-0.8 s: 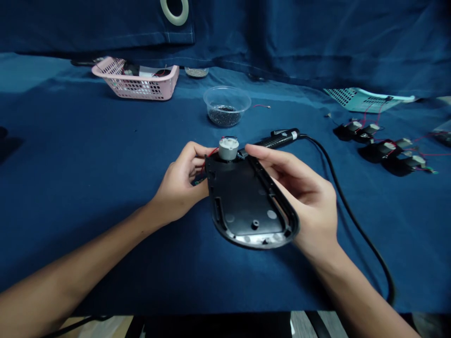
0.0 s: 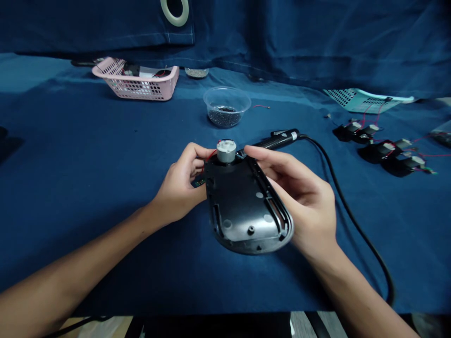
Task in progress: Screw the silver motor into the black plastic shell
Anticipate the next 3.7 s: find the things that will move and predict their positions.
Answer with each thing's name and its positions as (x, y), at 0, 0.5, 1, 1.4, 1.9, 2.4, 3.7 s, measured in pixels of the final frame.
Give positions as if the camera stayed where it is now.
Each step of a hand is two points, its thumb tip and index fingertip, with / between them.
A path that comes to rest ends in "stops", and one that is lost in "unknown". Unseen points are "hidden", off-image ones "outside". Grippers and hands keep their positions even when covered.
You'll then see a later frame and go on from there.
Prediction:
black plastic shell with silver motor: (244, 195) (241, 190) (234, 180) (231, 175) (230, 173) (233, 169) (228, 189)
left hand: (226, 183)/(216, 161) (225, 180)/(212, 148) (218, 181)/(209, 143) (219, 182)/(216, 145) (221, 182)/(223, 145) (223, 182)/(223, 130) (219, 205)/(235, 147)
right hand: (257, 177)/(252, 150) (263, 166)/(247, 150) (245, 177)/(244, 153) (241, 179)/(243, 155) (244, 179)/(237, 158) (236, 189)/(242, 151) (226, 209)/(226, 157)

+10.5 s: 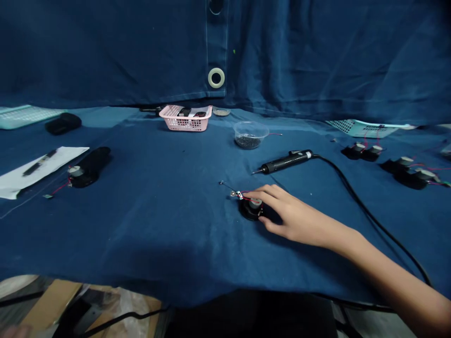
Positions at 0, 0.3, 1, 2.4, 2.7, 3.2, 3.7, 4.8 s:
black plastic shell with silver motor: (252, 207) (256, 196) (260, 193) stops
flat black plastic cover: hidden (150, 175) (225, 194) (233, 192) stops
right hand: (261, 216)/(243, 196) (255, 205)/(248, 181) (254, 196)/(250, 174) (260, 195)/(252, 189) (259, 195)/(253, 191) (260, 192)/(253, 187) stops

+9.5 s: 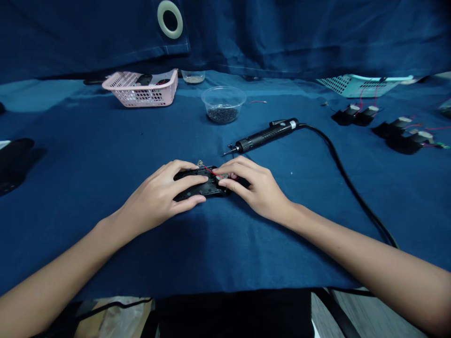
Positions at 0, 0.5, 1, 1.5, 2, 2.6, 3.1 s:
left hand: (202, 198)/(205, 180) (200, 199)/(205, 179) (199, 199)/(205, 180) (200, 197)/(205, 179) (197, 195)/(212, 183) (193, 194)/(213, 186) (189, 190)/(214, 186)

